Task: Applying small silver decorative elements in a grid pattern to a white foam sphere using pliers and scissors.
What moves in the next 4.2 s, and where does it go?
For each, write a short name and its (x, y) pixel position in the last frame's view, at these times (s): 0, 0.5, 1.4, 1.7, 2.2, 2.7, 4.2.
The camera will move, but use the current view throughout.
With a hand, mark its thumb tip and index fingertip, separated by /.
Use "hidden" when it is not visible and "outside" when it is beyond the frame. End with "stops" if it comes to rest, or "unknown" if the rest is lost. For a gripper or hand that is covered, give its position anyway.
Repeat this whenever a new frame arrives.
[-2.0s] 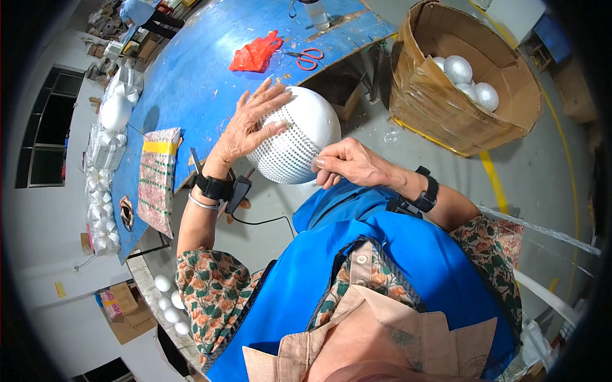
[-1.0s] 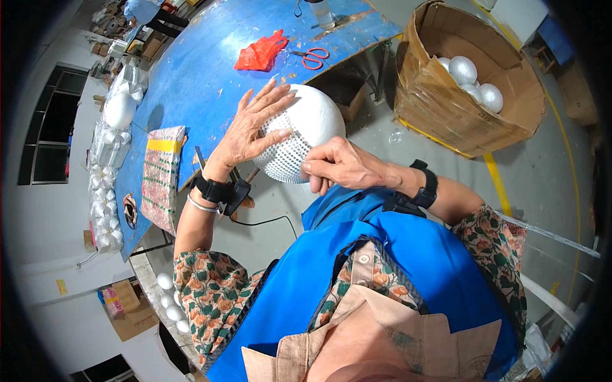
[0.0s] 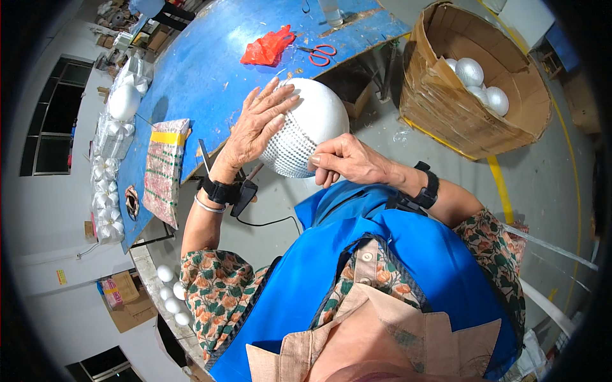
large white foam sphere with silver studs: (301, 128) (297, 125) (292, 121) (292, 121) (291, 121) (290, 121) (295, 121)
silver rhinestone strand: (311, 142) (312, 144) (317, 150) (312, 142) (313, 144) (318, 149) (332, 143)
left hand: (290, 131)/(296, 96) (284, 132)/(287, 96) (277, 131)/(278, 92) (282, 131)/(281, 90) (280, 127)/(278, 88) (276, 122)/(277, 87) (284, 116)/(285, 83)
right hand: (312, 157)/(314, 173) (315, 160)/(314, 174) (321, 162)/(319, 174) (309, 163)/(311, 179) (317, 158)/(317, 172) (324, 158)/(326, 174) (341, 156)/(338, 171)

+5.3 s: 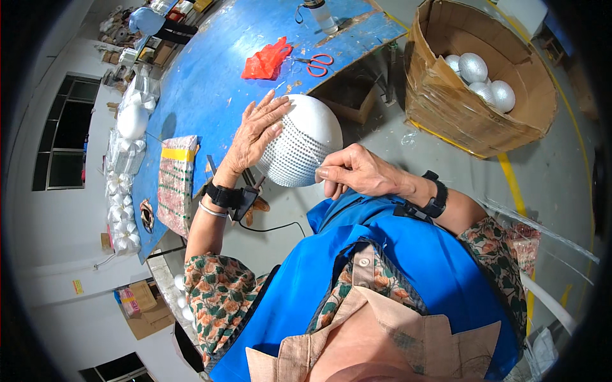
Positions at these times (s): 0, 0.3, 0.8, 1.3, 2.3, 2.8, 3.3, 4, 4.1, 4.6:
silver rhinestone strand: (320, 159) (316, 155) (318, 156) (324, 165) (312, 160) (305, 160) (301, 155) (309, 163) stops
right hand: (322, 171)/(325, 186) (316, 172)/(319, 186) (320, 172)/(327, 188) (328, 175)/(327, 188) (310, 181)/(315, 193) (304, 182)/(311, 194) (297, 182)/(302, 192) (309, 180)/(316, 194) stops

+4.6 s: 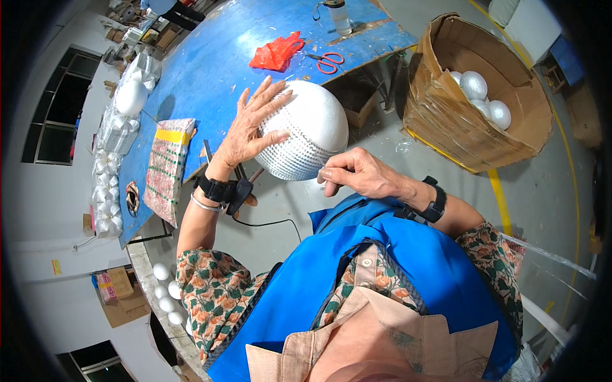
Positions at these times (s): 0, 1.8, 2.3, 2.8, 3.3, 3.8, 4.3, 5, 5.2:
silver rhinestone strand: (321, 158) (334, 152) (336, 149) (337, 147) (336, 142) (331, 143) (318, 128) (337, 142) (338, 147)
left hand: (286, 125)/(293, 94) (279, 120)/(284, 90) (287, 128)/(283, 88) (287, 126)/(286, 89) (287, 121)/(290, 92) (285, 133)/(255, 76) (295, 154)/(283, 88) (294, 144)/(270, 86) (297, 153)/(268, 91)
right hand: (323, 173)/(327, 187) (344, 169)/(341, 177) (345, 163)/(342, 173) (346, 162)/(342, 172) (344, 155)/(340, 166) (342, 159)/(336, 165) (326, 135)/(322, 147) (350, 149)/(346, 160) (350, 152)/(347, 164)

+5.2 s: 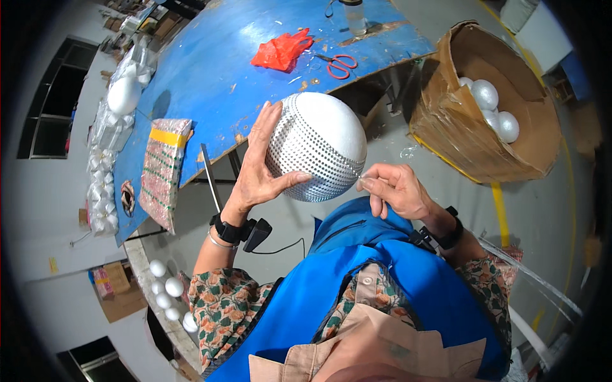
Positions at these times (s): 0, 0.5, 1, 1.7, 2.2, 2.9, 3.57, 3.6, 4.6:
large white foam sphere with silver studs: (315, 147) (307, 137) (311, 140) (318, 148) (320, 153) stops
silver rhinestone strand: (353, 172) (332, 149) (332, 151) (333, 162) (339, 167) (349, 174) (349, 170) (349, 172) (348, 177)
left hand: (309, 178)/(280, 107) (294, 153)/(290, 110) (310, 151)/(306, 108) (323, 157)/(320, 111) (321, 150)/(324, 115) (323, 157)/(329, 119) (322, 167)/(323, 115) (321, 168)/(323, 113) (312, 172)/(303, 115)
right hand: (366, 180)/(360, 190) (343, 159)/(339, 170) (343, 162)/(338, 171) (339, 178)/(335, 187) (346, 179)/(339, 186) (354, 189)/(346, 195) (354, 184)/(353, 197) (355, 185)/(355, 198) (353, 191)/(351, 202)

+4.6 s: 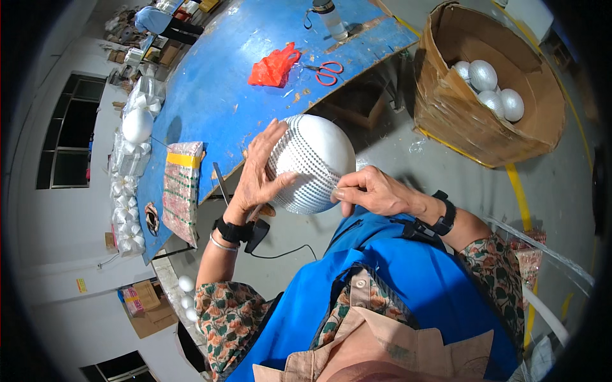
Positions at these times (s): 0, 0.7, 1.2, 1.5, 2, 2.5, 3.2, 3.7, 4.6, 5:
large white foam sphere with silver studs: (308, 164) (300, 159) (309, 165) (310, 166) (306, 167) (304, 169) (301, 170) (300, 171) (294, 171) (291, 169)
silver rhinestone strand: (333, 181) (332, 170) (331, 173) (328, 177) (320, 178) (315, 176) (299, 180) (310, 177) (313, 180) (307, 180)
left hand: (298, 181)/(284, 129) (304, 192)/(287, 153) (310, 176)/(304, 134) (310, 177)/(307, 134) (304, 171)/(306, 133) (299, 163)/(306, 132) (303, 172)/(307, 135) (294, 166)/(300, 129) (281, 149)/(293, 126) (280, 153)/(291, 126)
right hand: (338, 195)/(340, 206) (340, 178)/(342, 189) (334, 187)/(340, 200) (333, 192)/(333, 202) (322, 194)/(322, 204) (318, 195)/(317, 207) (302, 196)/(302, 211) (315, 192)/(315, 208) (317, 192)/(319, 207) (310, 198)/(311, 210)

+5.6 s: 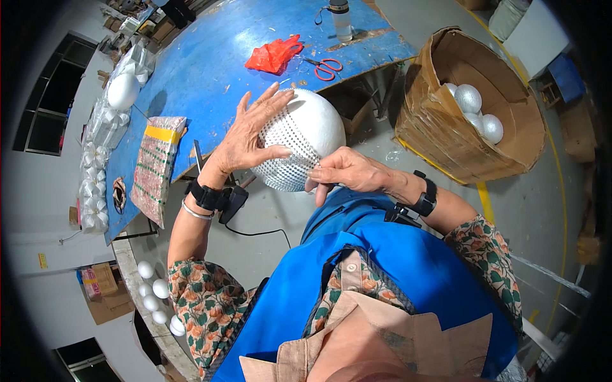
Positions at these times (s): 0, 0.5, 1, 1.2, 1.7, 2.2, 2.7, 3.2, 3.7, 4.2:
silver rhinestone strand: (312, 159) (307, 159) (315, 158) (311, 156) (320, 152) (322, 150) (330, 150) (329, 149) (322, 146) (324, 149)
right hand: (310, 174)/(309, 191) (310, 170)/(309, 191) (323, 167)/(318, 186) (314, 169)/(312, 187) (327, 161)/(321, 179) (327, 160)/(326, 177) (335, 161)/(332, 175) (335, 160)/(333, 175) (324, 158)/(322, 176) (328, 159)/(324, 176)

